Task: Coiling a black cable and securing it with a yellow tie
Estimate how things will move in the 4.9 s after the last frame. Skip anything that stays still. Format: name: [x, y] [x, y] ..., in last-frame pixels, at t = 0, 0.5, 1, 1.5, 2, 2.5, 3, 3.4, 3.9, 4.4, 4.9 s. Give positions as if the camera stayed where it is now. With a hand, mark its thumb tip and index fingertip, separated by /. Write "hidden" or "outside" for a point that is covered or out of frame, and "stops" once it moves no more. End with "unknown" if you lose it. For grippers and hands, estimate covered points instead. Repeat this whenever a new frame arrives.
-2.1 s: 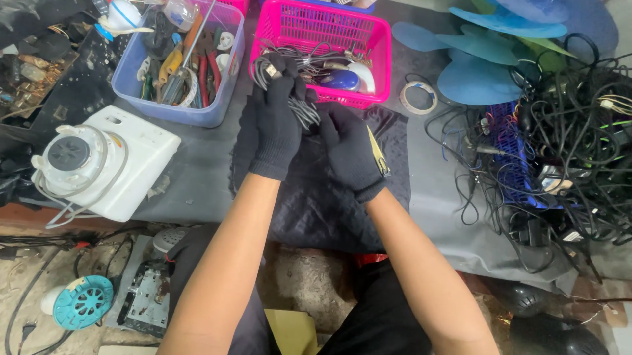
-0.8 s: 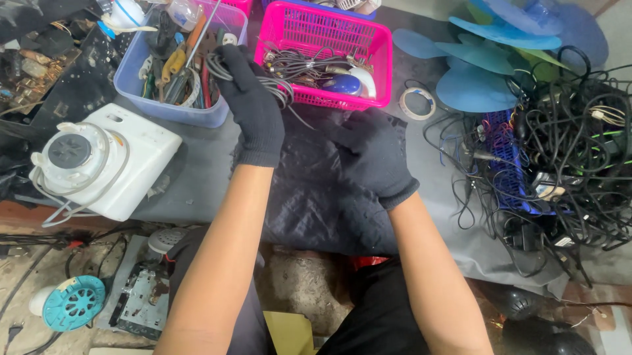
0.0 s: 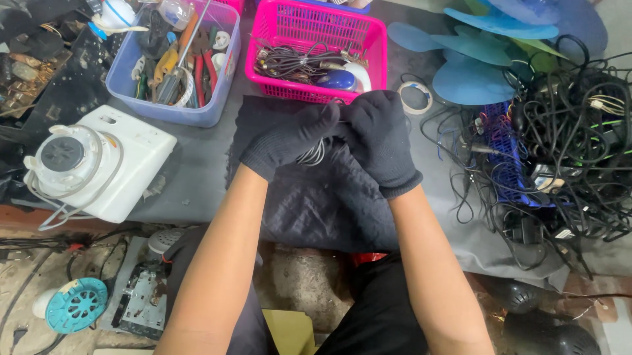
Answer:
coiled dark cable with black mouse attached: [314, 148] [324, 138] [322, 144] [299, 152] [289, 149] [290, 147] [328, 109] [329, 101] [303, 76] [347, 96] [343, 97]
left hand: [362, 112]/[363, 121] [337, 142]/[336, 141] [326, 147]/[317, 139] [312, 145]/[308, 137] [313, 140]/[303, 129] [312, 130]/[300, 115] [284, 81]/[311, 72] [352, 85]/[361, 90] [311, 63]/[309, 90] [360, 94]/[347, 111] [367, 101]/[354, 112]
right hand: [331, 123]/[342, 116] [336, 120]/[343, 99] [337, 126]/[329, 115] [321, 131]/[305, 106] [304, 129]/[297, 105] [304, 124]/[303, 106] [335, 123]/[345, 108] [328, 124]/[330, 103] [401, 122]/[398, 115] [406, 119]/[412, 106] [408, 109]/[413, 107]

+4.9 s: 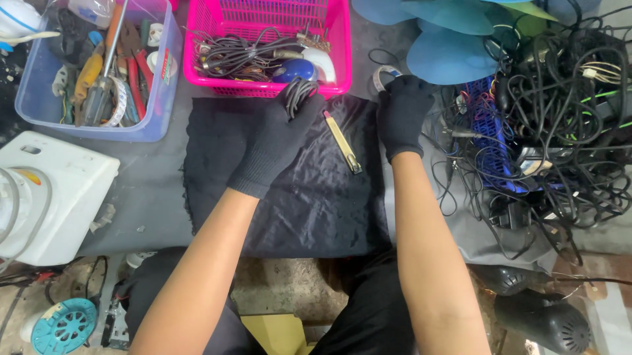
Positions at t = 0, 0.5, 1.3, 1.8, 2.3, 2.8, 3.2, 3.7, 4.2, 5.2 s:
coiled dark cable with black mouse attached: [298, 97] [289, 92] [309, 100] [307, 105] [307, 111] [311, 108] [310, 118] [308, 116] [310, 112] [320, 112]
roll of clear tape: [388, 79] [358, 82] [346, 83] [320, 89] [321, 100] [334, 90] [329, 97] [328, 96] [330, 97] [344, 140]
left hand: [326, 99]/[313, 113] [297, 102]/[286, 120] [299, 102]/[294, 95] [308, 106]/[297, 113] [319, 118]/[305, 142] [314, 125]/[304, 133] [315, 123]/[298, 139] [338, 156]/[315, 144] [328, 128]/[299, 142] [299, 112]/[290, 128]
right hand: [382, 95]/[387, 91] [365, 92]/[371, 96] [342, 93]/[343, 95] [323, 97]/[327, 99] [316, 101]/[330, 103] [329, 95]/[337, 93] [330, 100]/[335, 102] [327, 99]/[341, 105] [329, 100]/[340, 102] [344, 109]/[353, 129]

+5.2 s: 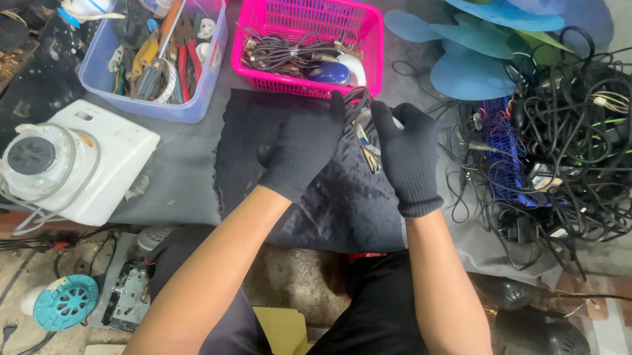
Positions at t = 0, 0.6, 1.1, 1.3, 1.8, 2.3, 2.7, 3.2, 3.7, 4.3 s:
coiled dark cable with black mouse attached: [355, 105] [358, 104] [362, 106] [365, 106] [369, 108] [362, 117] [354, 118] [359, 115] stops
roll of clear tape: [378, 128] [378, 127] [377, 127] [378, 132] [376, 137] [374, 141] [367, 144] [369, 144] [370, 143] [373, 137]
left hand: [336, 103]/[327, 116] [341, 113]/[341, 86] [341, 112]/[349, 93] [340, 112]/[357, 90] [341, 116]/[365, 92] [346, 126]/[367, 105] [346, 134]/[360, 114] [364, 140]/[362, 127] [366, 134]/[363, 114] [370, 132]/[359, 113]
right hand: [379, 103]/[383, 124] [370, 104]/[382, 121] [360, 111]/[374, 121] [362, 114]/[371, 126] [360, 117]/[365, 138] [359, 118]/[365, 135] [351, 117]/[356, 132] [354, 114]/[358, 134] [356, 112]/[360, 124] [358, 110]/[366, 123]

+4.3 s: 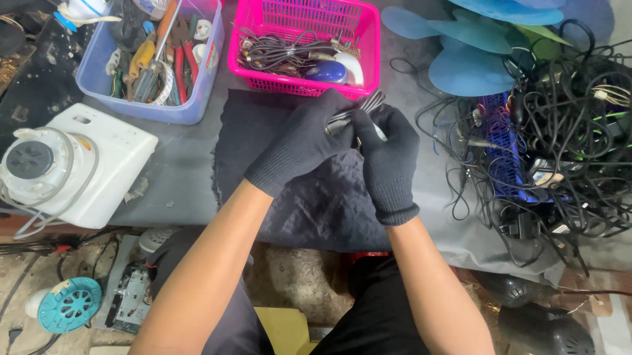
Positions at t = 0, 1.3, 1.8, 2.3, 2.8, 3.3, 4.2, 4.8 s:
coiled dark cable with black mouse attached: [355, 111] [355, 108] [355, 111] [352, 103] [360, 105] [371, 129] [360, 126] [348, 106]
roll of clear tape: [371, 136] [358, 138] [350, 141] [351, 144] [352, 147] [362, 111] [364, 90] [365, 91]
left hand: [369, 131]/[358, 111] [347, 119]/[344, 122] [352, 120]/[348, 118] [348, 104]/[346, 100] [346, 106]/[344, 109] [360, 127]/[358, 124] [361, 129]/[350, 128] [345, 106]/[345, 100]
right hand: [356, 109]/[364, 122] [362, 115]/[357, 119] [356, 118]/[356, 126] [342, 119]/[341, 146] [344, 116]/[343, 126] [373, 108]/[363, 110] [362, 88]/[354, 100] [381, 102]/[378, 119]

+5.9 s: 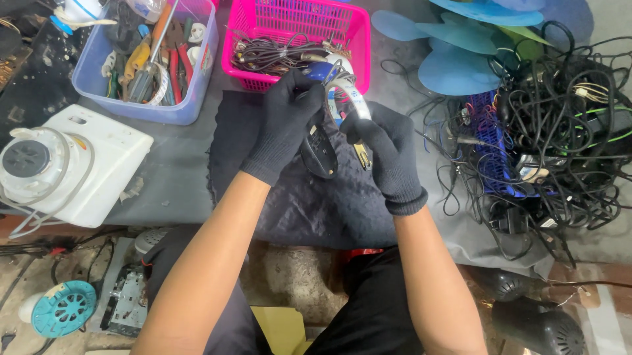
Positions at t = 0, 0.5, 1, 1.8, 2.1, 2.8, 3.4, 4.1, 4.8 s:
coiled dark cable with black mouse attached: [326, 81] [330, 82] [343, 101] [352, 134] [351, 132] [337, 118] [332, 91] [340, 96] [346, 117]
roll of clear tape: [348, 106] [336, 114] [337, 123] [352, 96] [356, 87] [352, 92] [342, 123] [333, 133] [328, 113]
left hand: [323, 87]/[318, 90] [320, 82]/[313, 84] [334, 97]/[329, 99] [350, 137]/[350, 129] [349, 134]/[343, 133] [341, 113]/[336, 116] [317, 82]/[315, 86] [331, 99]/[326, 97] [336, 113]/[331, 110]
right hand: [355, 114]/[343, 125] [336, 112]/[333, 139] [324, 126]/[331, 123] [338, 93]/[340, 92] [347, 87]/[348, 90] [351, 112]/[350, 113] [341, 130]/[338, 149] [331, 117]/[335, 134] [340, 116]/[339, 114]

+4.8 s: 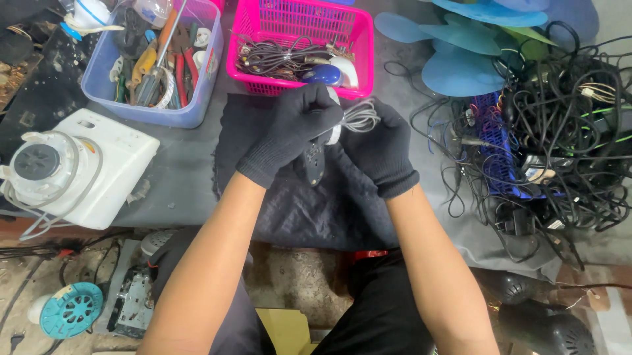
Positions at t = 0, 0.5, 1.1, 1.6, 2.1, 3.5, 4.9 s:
coiled dark cable with black mouse attached: [351, 118] [358, 136] [346, 128] [336, 120] [319, 109] [332, 108] [341, 104]
roll of clear tape: [333, 114] [344, 108] [346, 93] [349, 90] [335, 101] [334, 142] [336, 139]
left hand: [341, 114]/[335, 111] [352, 135]/[351, 127] [340, 138]/[331, 125] [342, 128]/[335, 110] [328, 109]/[327, 96] [329, 99]/[331, 88] [337, 116]/[339, 98]
right hand: [345, 117]/[343, 115] [356, 112]/[352, 108] [346, 106]/[349, 103] [346, 106]/[346, 105] [343, 125]/[348, 132] [346, 102]/[347, 79] [347, 104]/[355, 83]

